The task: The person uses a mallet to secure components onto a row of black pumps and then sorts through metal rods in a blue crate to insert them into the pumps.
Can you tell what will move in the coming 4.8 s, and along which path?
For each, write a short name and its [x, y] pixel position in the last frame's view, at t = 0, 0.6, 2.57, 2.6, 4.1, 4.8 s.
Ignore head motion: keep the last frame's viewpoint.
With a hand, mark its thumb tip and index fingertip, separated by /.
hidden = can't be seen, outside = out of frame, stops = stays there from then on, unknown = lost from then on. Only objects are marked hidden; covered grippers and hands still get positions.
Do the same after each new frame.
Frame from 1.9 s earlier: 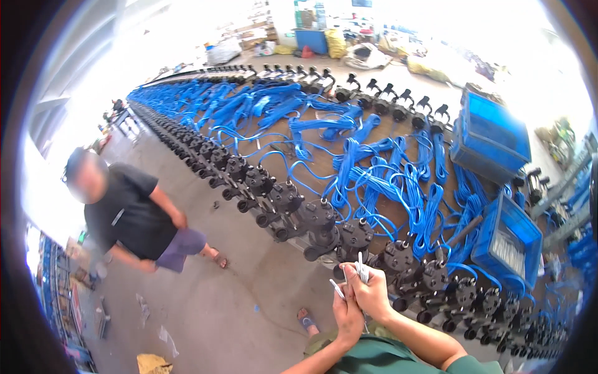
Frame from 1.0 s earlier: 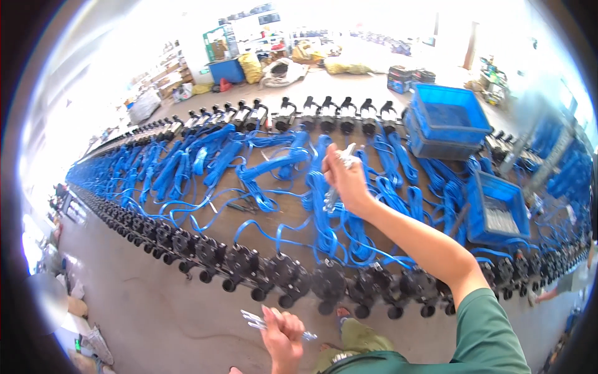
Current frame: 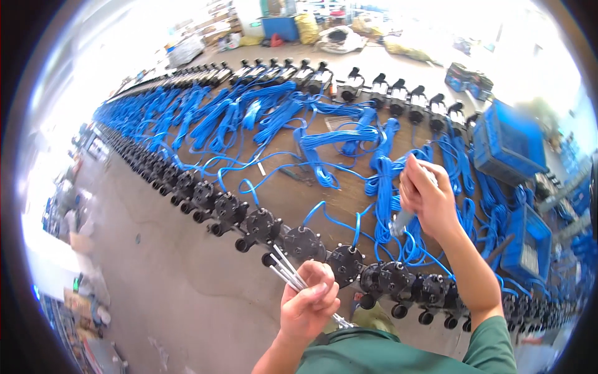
small bunch of long silver bolts: [309, 293] [286, 330] [250, 350] [250, 350] [249, 353] [259, 331]
thick bunch of long silver bolts: [413, 198] [358, 358] [311, 359] [312, 358] [318, 369] [317, 348]
left hand: [320, 289]/[320, 273] [309, 341]/[306, 319] [276, 346]/[259, 356] [276, 346]/[260, 356] [275, 360]/[252, 359] [261, 322]/[253, 314]
right hand: [406, 161]/[408, 191] [321, 347]/[328, 337] [283, 351]/[278, 342] [284, 350]/[279, 342] [287, 364]/[282, 360] [291, 343]/[298, 339]

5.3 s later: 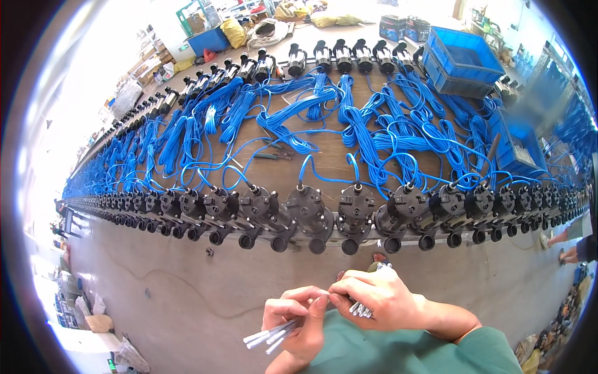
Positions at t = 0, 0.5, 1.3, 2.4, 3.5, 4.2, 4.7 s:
small bunch of long silver bolts: [288, 329] [286, 330] [288, 329] [291, 324] [286, 316] [286, 322] [290, 316]

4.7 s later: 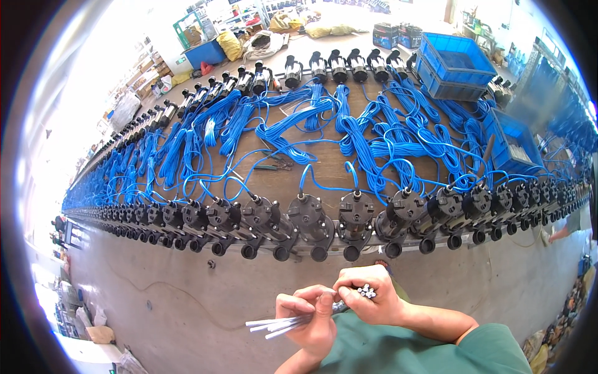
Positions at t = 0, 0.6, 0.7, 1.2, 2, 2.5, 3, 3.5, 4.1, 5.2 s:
small bunch of long silver bolts: [295, 320] [300, 315] [300, 314] [295, 311] [317, 303] [302, 300] [286, 306] [291, 306] [297, 306] [299, 304]
left hand: [326, 294]/[304, 304] [329, 287]/[308, 298] [327, 287]/[307, 298] [322, 288]/[301, 297] [315, 291]/[309, 291] [308, 285]/[296, 290] [316, 286]/[295, 294] [317, 288]/[298, 297] [321, 285]/[303, 297] [323, 285]/[305, 299]

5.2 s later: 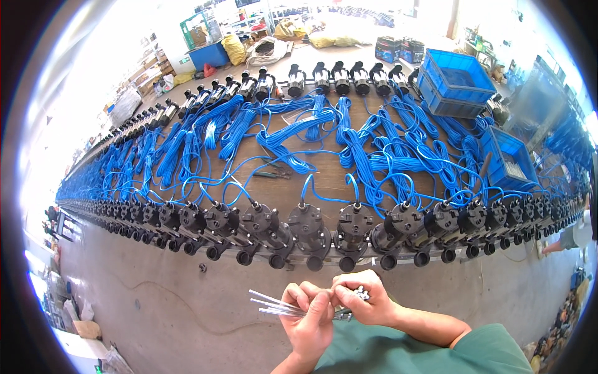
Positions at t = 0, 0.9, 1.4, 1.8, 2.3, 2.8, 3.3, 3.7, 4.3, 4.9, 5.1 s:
small bunch of long silver bolts: [299, 311] [299, 312] [297, 311] [301, 312] [307, 315] [299, 314] [295, 318] [298, 339] [273, 343] [287, 339] [294, 339]
thick bunch of long silver bolts: [361, 294] [357, 294] [353, 300] [356, 303] [362, 308] [365, 307] [367, 305] [387, 298] [381, 295] stops
left hand: [323, 293]/[305, 306] [320, 295]/[305, 308] [317, 296]/[303, 307] [319, 300]/[305, 309] [308, 304]/[301, 304] [329, 312]/[334, 309] [324, 306]/[330, 308] [339, 330]/[329, 318] [300, 326]/[312, 317] [322, 325]/[308, 322] [330, 324]/[312, 320]
right hand: [336, 294]/[333, 297] [334, 295]/[329, 299] [329, 299]/[326, 297] [329, 307]/[333, 303] [328, 316]/[325, 309] [337, 320]/[346, 322] [339, 317]/[342, 318] [345, 315]/[338, 302] [345, 325]/[347, 313] [343, 315]/[346, 308] [340, 310]/[346, 303]

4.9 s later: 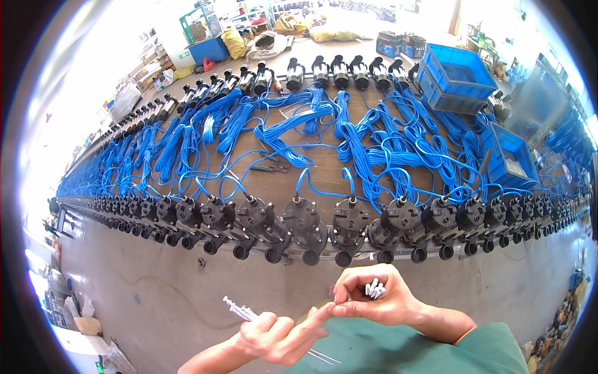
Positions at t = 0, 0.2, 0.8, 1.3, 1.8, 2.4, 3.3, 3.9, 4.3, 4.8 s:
small bunch of long silver bolts: [278, 334] [286, 333] [306, 326] [297, 301] [289, 306] [295, 305] [286, 339] [283, 329] [303, 335] [286, 328]
thick bunch of long silver bolts: [375, 290] [375, 292] [373, 296] [364, 292] [364, 292] [356, 286] [357, 294] [352, 296] [356, 287] [356, 294]
left hand: [314, 321]/[300, 317] [323, 319]/[305, 315] [333, 305]/[322, 300] [306, 286]/[302, 277] [308, 295]/[291, 291] [311, 292]/[294, 294] [314, 298]/[299, 311] [313, 298]/[298, 308] [318, 296]/[310, 307] [317, 299]/[302, 308]
right hand: [335, 311]/[338, 304] [332, 306]/[338, 299] [334, 290]/[343, 284] [326, 300]/[326, 286] [330, 299]/[326, 291] [328, 289]/[327, 286] [323, 298]/[323, 291] [326, 294]/[322, 287] stops

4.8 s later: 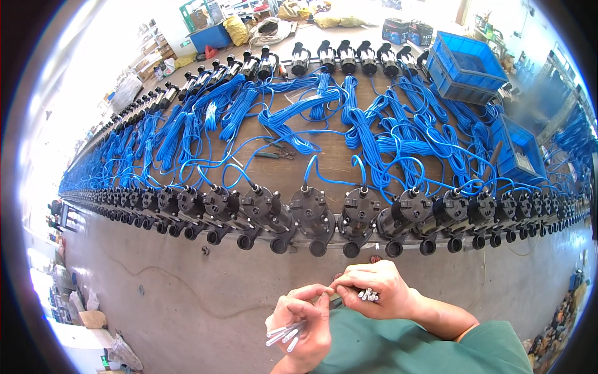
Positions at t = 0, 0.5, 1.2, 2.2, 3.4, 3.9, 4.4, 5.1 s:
small bunch of long silver bolts: [295, 330] [293, 345] [308, 339] [296, 321] hidden [319, 301] [358, 289] [463, 264]
thick bunch of long silver bolts: [369, 293] [376, 298] [383, 304] [371, 302] [369, 290] [393, 289] [427, 277] [488, 247]
left hand: [328, 298]/[312, 309] [327, 302]/[310, 318] [334, 314]/[319, 333] [332, 299]/[311, 306] outside [342, 286]/[337, 280] [373, 287]/[373, 263] [481, 262]/[473, 260]
right hand: [341, 294]/[336, 288] [339, 298]/[335, 289] [344, 308]/[335, 299] [342, 306]/[341, 299] [341, 297]/[338, 290] [373, 267]/[365, 274] [417, 249]/[409, 253] [482, 225]/[478, 237]

